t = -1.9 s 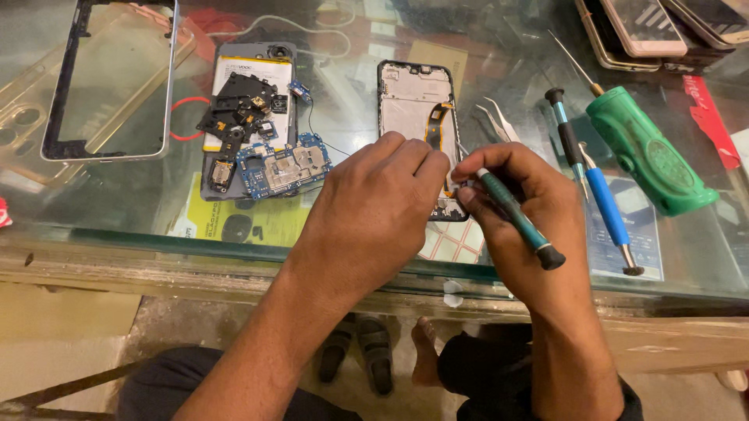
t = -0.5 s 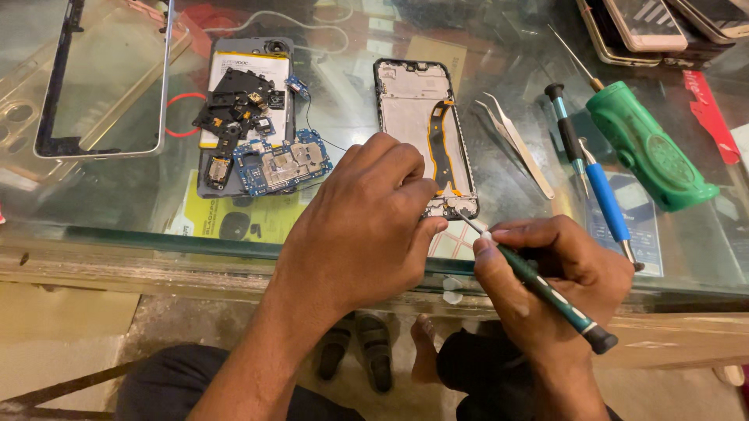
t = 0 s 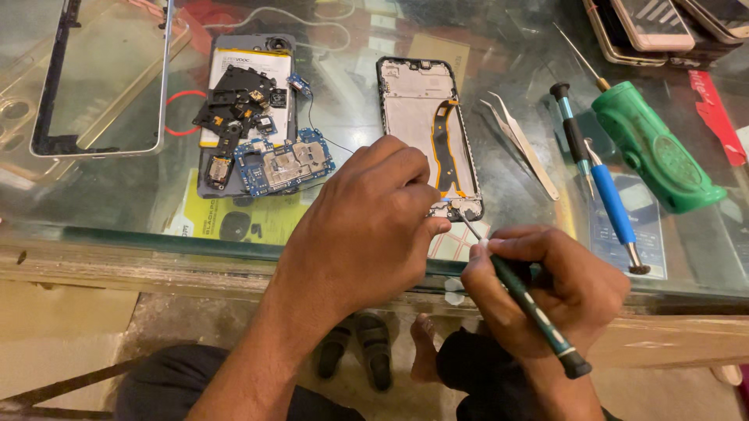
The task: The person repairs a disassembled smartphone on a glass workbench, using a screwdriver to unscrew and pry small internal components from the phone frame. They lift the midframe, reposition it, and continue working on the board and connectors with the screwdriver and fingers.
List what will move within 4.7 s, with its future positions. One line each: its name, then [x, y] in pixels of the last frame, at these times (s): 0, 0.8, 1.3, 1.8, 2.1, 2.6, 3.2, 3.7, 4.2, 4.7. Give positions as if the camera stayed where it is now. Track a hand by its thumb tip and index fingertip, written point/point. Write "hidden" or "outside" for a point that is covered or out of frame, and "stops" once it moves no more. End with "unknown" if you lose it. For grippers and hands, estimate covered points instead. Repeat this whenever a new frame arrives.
green precision screwdriver with black cap: [523, 297] [542, 279] [504, 296] [565, 293] [557, 243] [516, 241] [507, 199] [509, 198] [505, 202] [505, 203]
left hand: [442, 230]/[426, 217] [441, 223]/[424, 214] [437, 222]/[419, 218] [435, 227]/[427, 204] [432, 221]/[425, 212] [400, 182]/[405, 125] [337, 160]/[357, 136] [344, 137]/[355, 81] [297, 208]/[284, 182] [192, 100]/[208, 80]
right hand: [480, 246]/[502, 246] [484, 237]/[504, 233] [470, 239]/[486, 249] [521, 230]/[541, 232] [494, 200]/[512, 193] [465, 203]/[490, 198] [467, 178]/[496, 173] [466, 175]/[497, 171] [461, 179]/[489, 176] [460, 177]/[488, 174]

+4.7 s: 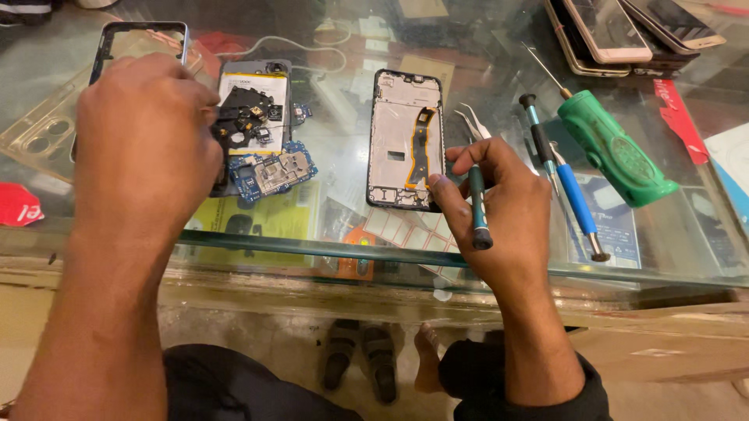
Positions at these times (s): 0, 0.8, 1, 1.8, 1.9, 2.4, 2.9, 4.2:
green precision screwdriver with black cap: [477, 200] [486, 201] [518, 198] [519, 203] [519, 203] [519, 198] [551, 201] [528, 203]
phone midframe with orange flex cable: [405, 140] [403, 127] [401, 110] [415, 97] [415, 97] [413, 103] [404, 94] [416, 100]
left hand: [202, 116]/[216, 98] [390, 146]/[346, 87] [401, 149]/[382, 87] [406, 138]/[397, 81] [407, 136]/[399, 81] [403, 138]/[393, 85] [401, 130]/[390, 74] [407, 135]/[395, 79]
right hand: [437, 178]/[462, 174] [440, 180]/[465, 172] [472, 168]/[473, 149] [460, 191]/[467, 183] [458, 191]/[466, 184] [465, 188]/[470, 188] [597, 153]/[501, 167] [483, 182]/[478, 184]

